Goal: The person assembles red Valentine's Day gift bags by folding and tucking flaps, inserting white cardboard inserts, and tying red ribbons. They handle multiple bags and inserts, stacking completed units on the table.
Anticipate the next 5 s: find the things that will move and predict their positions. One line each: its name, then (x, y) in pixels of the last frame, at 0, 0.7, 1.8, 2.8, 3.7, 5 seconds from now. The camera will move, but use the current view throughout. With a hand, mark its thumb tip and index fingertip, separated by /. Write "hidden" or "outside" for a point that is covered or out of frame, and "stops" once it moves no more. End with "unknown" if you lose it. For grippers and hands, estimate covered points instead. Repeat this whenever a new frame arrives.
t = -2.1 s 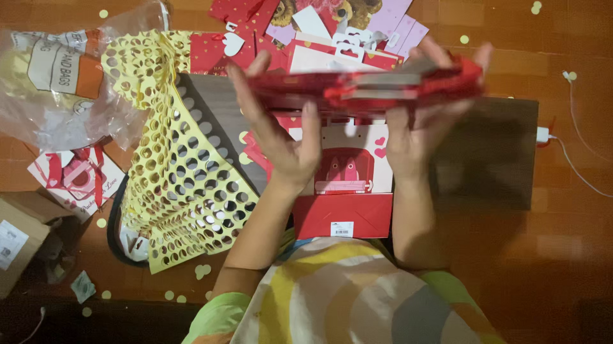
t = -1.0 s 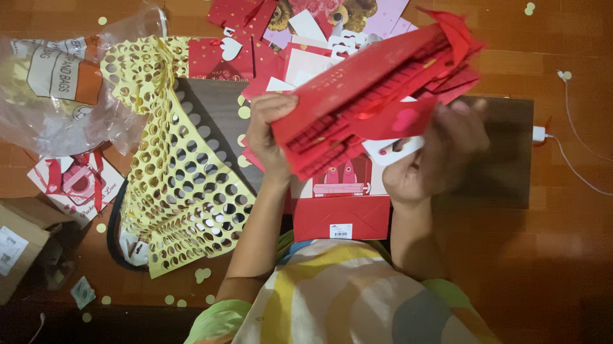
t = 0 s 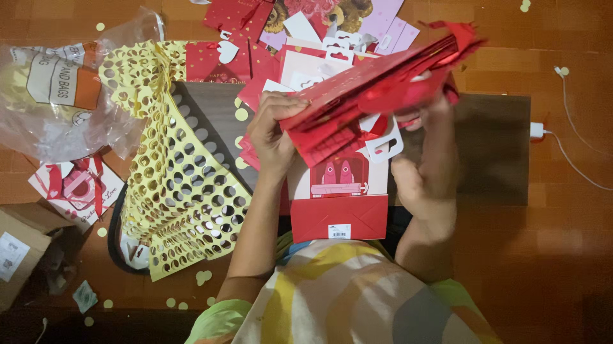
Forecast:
red gold-heart gift bags with ribbon handles: (372, 91) (376, 92) (343, 82) (320, 72) (321, 120) (323, 167)
left hand: (302, 114)/(300, 110) (300, 123)/(308, 114) (301, 82)/(287, 69) (275, 99)/(259, 76) (295, 71)/(280, 42) (263, 108)/(303, 124)
right hand: (402, 155)/(427, 81) (383, 164)/(387, 99) (361, 139)/(359, 95) (364, 93)/(396, 56) (357, 121)/(381, 90) (347, 130)/(360, 130)

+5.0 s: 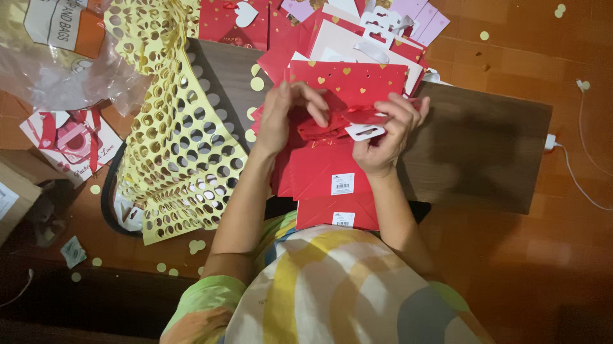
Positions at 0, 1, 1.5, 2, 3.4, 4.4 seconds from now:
left hand: (284, 83)/(321, 105) (319, 104)/(319, 94) (311, 104)/(319, 89) (321, 88)/(308, 86) (316, 110)/(319, 102) (331, 115)/(330, 93)
right hand: (365, 118)/(379, 120) (365, 115)/(356, 110) (349, 100)/(345, 85) (343, 101)/(348, 100) (364, 119)/(377, 113) (369, 124)/(382, 111)

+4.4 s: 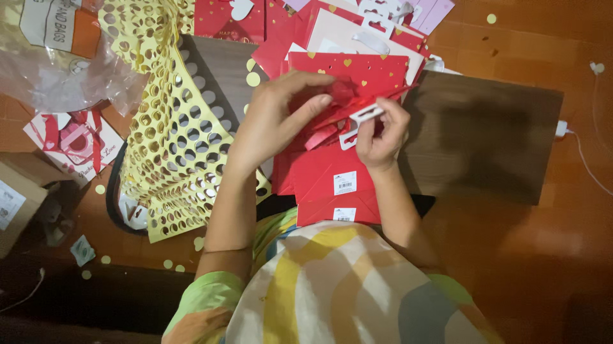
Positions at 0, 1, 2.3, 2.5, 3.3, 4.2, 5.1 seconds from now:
red gold-heart gift bags with ribbon handles: (335, 151) (332, 135) (349, 119) (362, 113) (454, 137) stops
red gold-heart gift bag without handles: (350, 73) (350, 73) (350, 73) (350, 73) (350, 73) (340, 118) (341, 117)
left hand: (329, 108)/(328, 84) (306, 89)/(275, 56) (325, 93)/(321, 77) (315, 82)/(291, 46) (339, 84)/(331, 48) (328, 87)/(331, 59) (329, 132)/(337, 128)
right hand: (371, 115)/(383, 101) (358, 102)/(380, 67) (397, 85)/(429, 59) (417, 85)/(449, 54) (405, 97)/(415, 80) (356, 119)/(370, 77) (387, 113)/(395, 114)

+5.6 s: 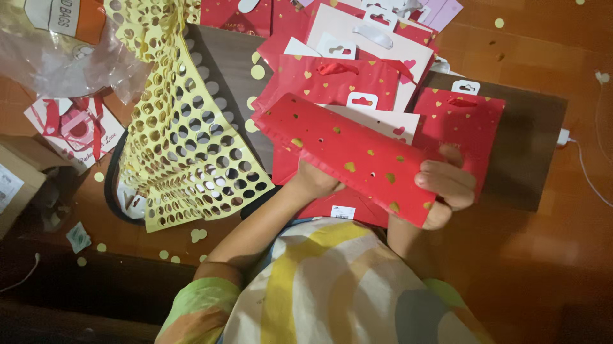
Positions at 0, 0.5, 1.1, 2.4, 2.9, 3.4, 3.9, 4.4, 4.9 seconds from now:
red gold-heart gift bag without handles: (350, 156) (517, 107) (452, 123) stops
red ribbon with heart tag: (95, 127) (95, 127) (95, 127) (95, 127) (95, 127) (95, 127) (95, 127) (103, 111) (103, 96)
left hand: (354, 168)/(359, 154) (345, 154)/(356, 139) (347, 189)/(349, 175) (340, 88)/(332, 52) (306, 99)/(285, 53) (177, 111)/(124, 87) (104, 112)/(70, 115) (102, 104)/(88, 101) (120, 91)/(114, 94)
right hand: (386, 189)/(422, 187) (607, 152)/outside (465, 116)/(465, 108) (341, 91)/(341, 60) (310, 99)/(305, 58) (177, 109)/(143, 71) (118, 131)/(77, 105) (132, 136)/(92, 113) (126, 137)/(84, 105)

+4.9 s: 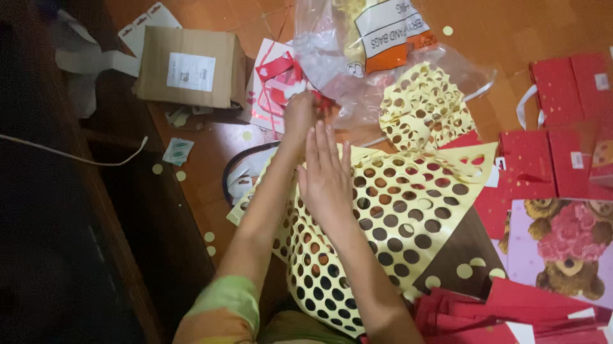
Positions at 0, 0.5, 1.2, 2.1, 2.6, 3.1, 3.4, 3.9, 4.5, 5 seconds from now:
red ribbon with heart tag: (311, 100) (321, 154) outside outside outside outside outside outside outside outside
left hand: (324, 111)/(318, 107) (332, 196)/(331, 177) outside outside outside outside outside outside outside outside
right hand: (302, 167)/(313, 128) (325, 225)/(336, 179) outside outside outside unknown

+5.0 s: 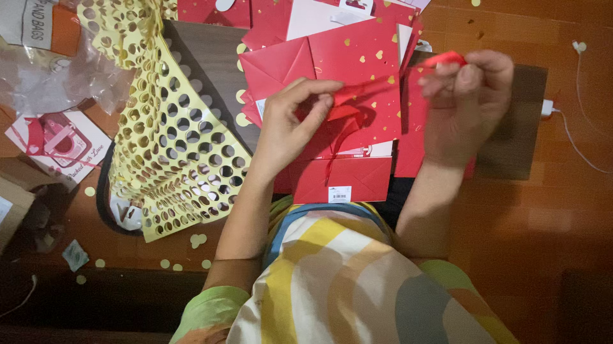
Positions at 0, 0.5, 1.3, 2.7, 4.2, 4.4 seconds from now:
red gold-heart gift bag without handles: (326, 81) (326, 81) (326, 81) (326, 81) (307, 95) (307, 95)
red ribbon with heart tag: (354, 107) (351, 86) (340, 123) (348, 117) (346, 110) (347, 109)
left hand: (325, 100)/(335, 85) (354, 90)/(358, 56) (330, 85)/(330, 56) (333, 72)/(339, 64) (348, 81)/(342, 85) (349, 83)/(342, 86)
right hand: (466, 69)/(470, 58) (377, 84)/(378, 72) (372, 102)/(373, 103) (378, 128)/(373, 128) (370, 77)/(372, 60) (369, 77)/(371, 60)

